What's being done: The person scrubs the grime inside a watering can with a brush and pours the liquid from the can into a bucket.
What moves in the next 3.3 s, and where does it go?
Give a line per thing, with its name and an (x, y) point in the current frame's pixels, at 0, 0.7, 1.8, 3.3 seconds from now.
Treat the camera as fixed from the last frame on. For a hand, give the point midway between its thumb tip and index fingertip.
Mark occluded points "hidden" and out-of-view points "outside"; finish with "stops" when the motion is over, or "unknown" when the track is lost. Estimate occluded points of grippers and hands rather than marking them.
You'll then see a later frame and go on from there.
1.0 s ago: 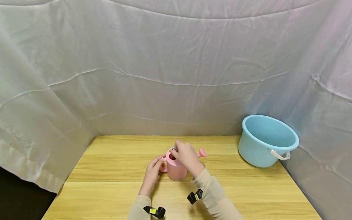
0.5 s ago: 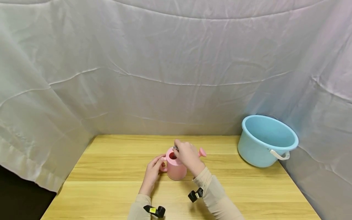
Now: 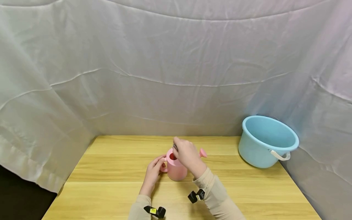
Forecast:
right hand: (177, 147) (177, 150) (175, 152) (174, 156)

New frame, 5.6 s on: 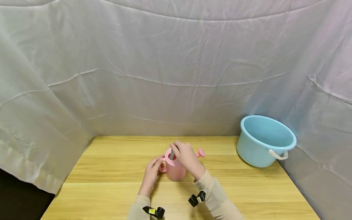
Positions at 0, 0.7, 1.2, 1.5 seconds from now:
right hand: (173, 148) (172, 152) (170, 151) (170, 156)

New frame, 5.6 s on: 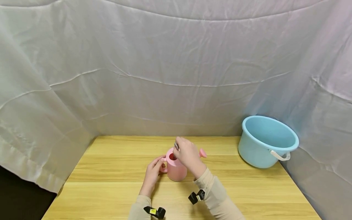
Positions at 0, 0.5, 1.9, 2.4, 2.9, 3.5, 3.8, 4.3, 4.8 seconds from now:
gray-handled cleaning brush: (176, 150) (177, 152) (176, 154) (176, 154) (174, 156) stops
right hand: (178, 148) (178, 152) (173, 151) (174, 153) (173, 153) (174, 148) (173, 150) (171, 154) (170, 150)

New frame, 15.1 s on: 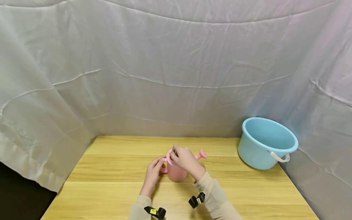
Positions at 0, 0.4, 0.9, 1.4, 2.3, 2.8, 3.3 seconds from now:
right hand: (173, 154) (172, 150) (174, 145) (171, 152) (173, 149) (174, 149) (174, 154)

